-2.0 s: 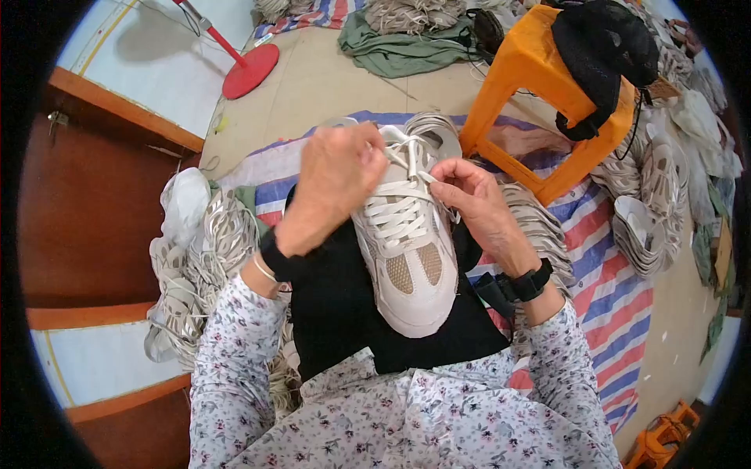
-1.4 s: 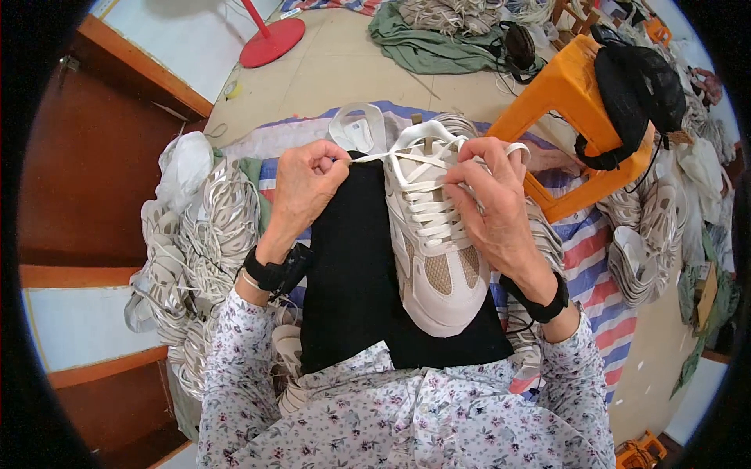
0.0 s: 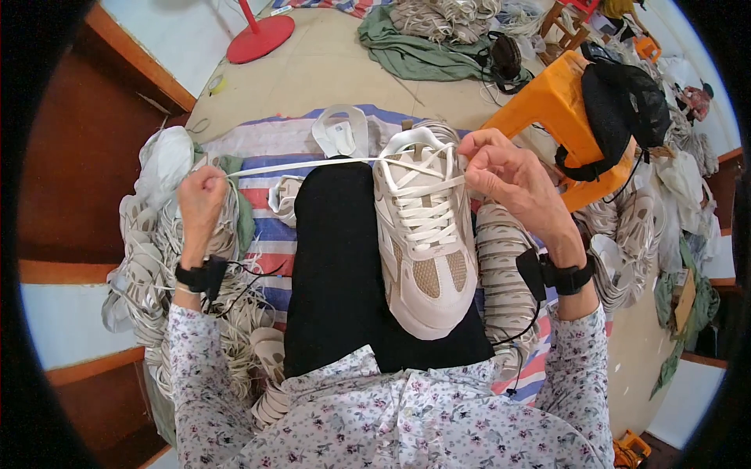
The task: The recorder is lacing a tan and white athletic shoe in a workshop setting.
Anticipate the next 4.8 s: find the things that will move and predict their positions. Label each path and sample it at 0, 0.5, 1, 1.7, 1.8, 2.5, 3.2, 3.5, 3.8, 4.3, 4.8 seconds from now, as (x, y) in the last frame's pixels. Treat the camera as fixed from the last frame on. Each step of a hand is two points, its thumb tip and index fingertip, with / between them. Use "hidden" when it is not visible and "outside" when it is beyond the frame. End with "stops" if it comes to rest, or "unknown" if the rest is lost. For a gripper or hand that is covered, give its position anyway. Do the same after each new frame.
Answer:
tan and white shoe upper: (424, 234) (427, 232) (434, 234) (429, 225) (430, 223) (442, 216) (436, 192) (434, 191) (437, 191) (441, 197) (438, 217)
white shoelace: (422, 191) (422, 187) (430, 193) (427, 185) (428, 184) (435, 176) (436, 147) (432, 150) (434, 155) (438, 163) (436, 190)
left hand: (217, 179)/(220, 178) (151, 207)/(151, 205) (286, 187)/(291, 171) (359, 155)/(360, 173) (350, 157)/(350, 174) (264, 61)/(280, 61) (115, 103)/(132, 77) (76, 156)/(86, 118) (150, 191)/(179, 80) (389, 142)/(396, 146) (387, 170)/(391, 179)
right hand: (468, 175)/(474, 182) (461, 173)/(462, 170) (480, 171)/(470, 157) (495, 116)/(497, 111) (504, 115)/(507, 111) (458, 160)/(450, 148) (544, 133)/(553, 123) (588, 135)/(587, 129) (600, 154)/(592, 144) (624, 177)/(615, 162) (485, 155)/(476, 152)

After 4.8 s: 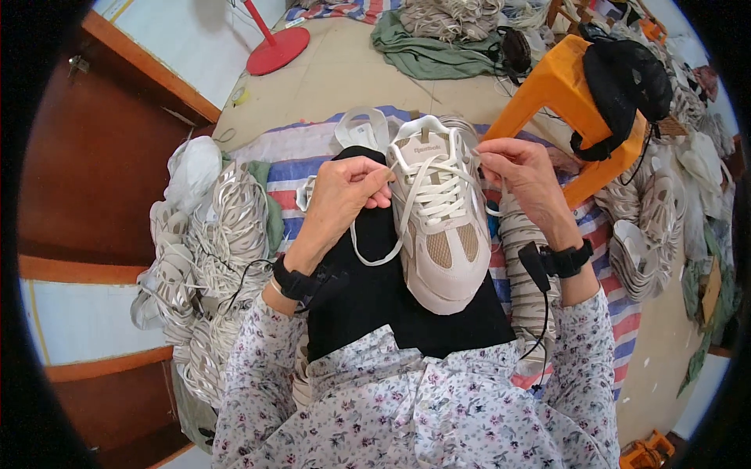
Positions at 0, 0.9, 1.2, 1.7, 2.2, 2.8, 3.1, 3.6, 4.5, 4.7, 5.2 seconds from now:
tan and white shoe upper: (439, 217) (458, 216) (459, 215) (456, 220) (355, 342) (347, 355) (406, 276) (452, 231) (447, 224) (450, 221) (441, 222)
white shoelace: (437, 190) (457, 190) (459, 190) (455, 193) (348, 325) (342, 344) (407, 256) (457, 211) (452, 202) (460, 189) (448, 187)
left hand: (387, 170)/(392, 179) (410, 168)/(412, 177) (415, 166)/(414, 178) (405, 164)/(400, 171) (312, 305)/(303, 310) (308, 318)/(302, 324) (371, 221)/(366, 233) (426, 166)/(416, 179) (419, 160)/(409, 171) (432, 154)/(424, 146) (431, 150)/(423, 146)
right hand: (485, 155)/(477, 152) (496, 141)/(494, 140) (495, 138)/(495, 134) (489, 150)/(489, 145) (337, 289)/(333, 285) (324, 317)/(322, 315) (397, 222)/(392, 217) (448, 174)/(444, 170) (442, 159)/(441, 156) (546, 86)/(545, 82) (527, 75)/(514, 76)

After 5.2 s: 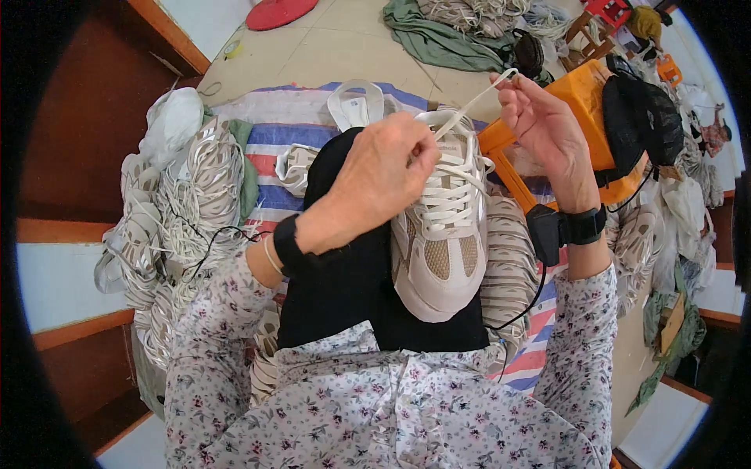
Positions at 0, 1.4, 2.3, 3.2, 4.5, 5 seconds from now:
tan and white shoe upper: (440, 223) (341, 376) (424, 216) (444, 219) stops
white shoelace: (447, 188) (336, 356) (423, 181) (449, 181) stops
left hand: (430, 151)/(423, 147) (336, 332)/(338, 327) (320, 98)/(317, 99) (344, 113)/(341, 114) (412, 179)/(420, 165) (421, 178)/(417, 169)
right hand: (526, 75)/(513, 77) (351, 329)/(354, 327) (464, 169)/(464, 158) (477, 159)/(477, 158) (482, 182)/(475, 164) (472, 173)/(475, 168)

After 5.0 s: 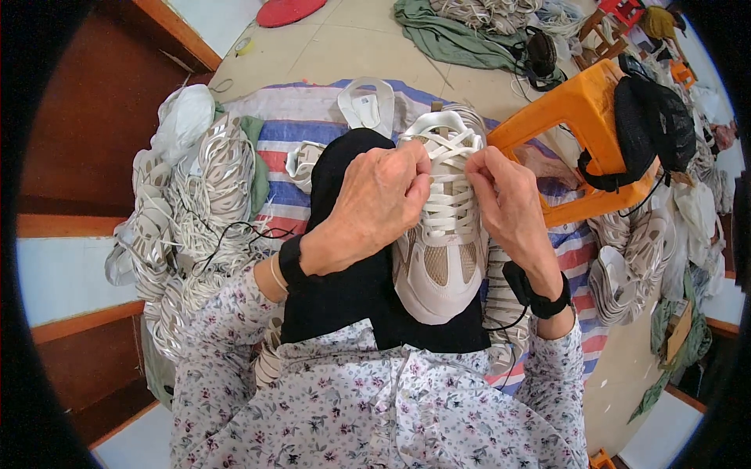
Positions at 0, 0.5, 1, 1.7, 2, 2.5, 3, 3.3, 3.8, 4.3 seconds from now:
left hand: (422, 179)/(419, 170) (414, 173)/(419, 167) (425, 183)/(425, 170) (419, 161)/(416, 157) (437, 174)/(437, 175) (441, 159)/(437, 153) (418, 188)/(425, 173) (424, 193)/(421, 187) (398, 149)/(412, 131) (394, 164)/(420, 148)
right hand: (473, 174)/(476, 170) (490, 190)/(485, 179) (478, 182)/(478, 176) (481, 171)/(479, 161) (475, 187)/(479, 180) (475, 180)/(477, 175) (481, 199)/(479, 184) (474, 193)/(480, 190) (492, 181)/(491, 175) (477, 195)/(478, 189)

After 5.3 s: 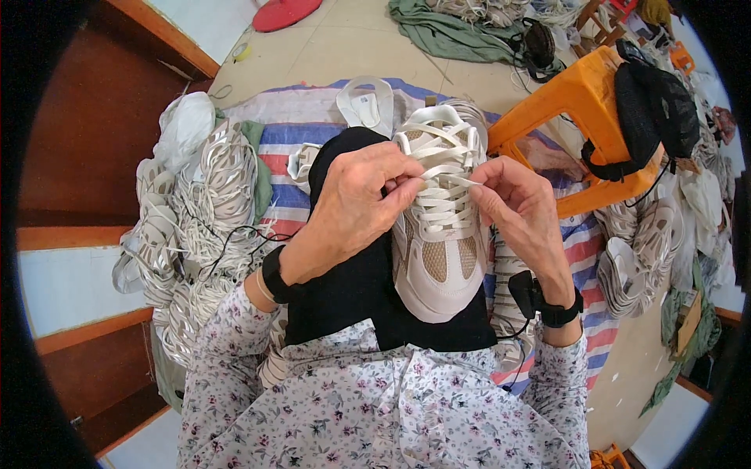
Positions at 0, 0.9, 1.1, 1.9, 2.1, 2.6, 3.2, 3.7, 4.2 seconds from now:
tan and white shoe upper: (440, 217) (439, 215) (439, 215) (437, 215) (440, 214) (440, 216) (440, 217) (443, 215) (403, 165)
white shoelace: (442, 181) (441, 178) (440, 178) (441, 177) (443, 177) (446, 178) (442, 180) (440, 174) (391, 114)
left hand: (414, 184)/(417, 174) (396, 124)/(420, 103) (405, 117)/(430, 107) (382, 133)/(381, 130) (387, 127)/(390, 117) (421, 162)/(418, 157) (406, 131)/(412, 127) (422, 122)/(428, 129) (390, 79)/(392, 80)
right hand: (475, 192)/(474, 188) (488, 159)/(483, 147) (483, 158)/(483, 152) (492, 149)/(480, 135) (499, 149)/(486, 138) (496, 162)/(486, 154) (502, 187)/(494, 180) (494, 230)/(495, 206) (495, 229)/(495, 204)

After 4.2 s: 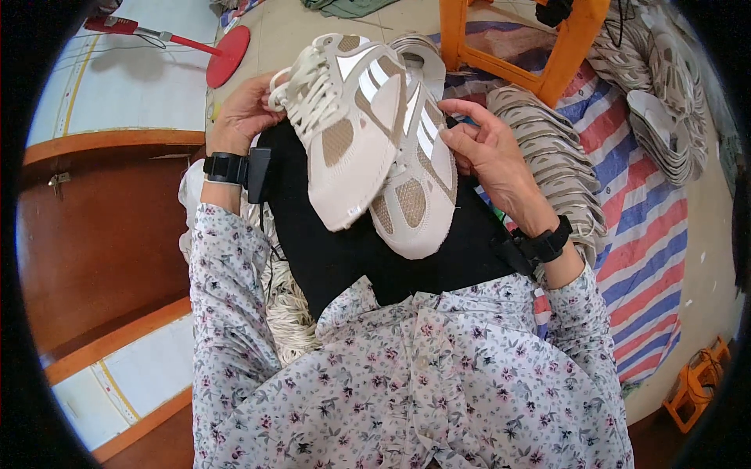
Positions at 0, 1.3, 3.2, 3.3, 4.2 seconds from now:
tan and white shoe upper: (346, 127) (444, 108) (437, 91) (410, 120) (400, 81)
white shoelace: (307, 94) (426, 97) hidden hidden hidden
tan and white shoe upper: (417, 176) (492, 113) (445, 80) (416, 110) (399, 83)
left hand: (286, 70)/(289, 70) (314, 114)/(322, 89) (317, 154)/(328, 154) (302, 178)/(313, 180) (307, 132)/(319, 130)
right hand: (444, 136)/(439, 112) (476, 113)/(474, 118) (478, 91)/(479, 85) (456, 107)/(456, 110) (555, 101)/(557, 111)

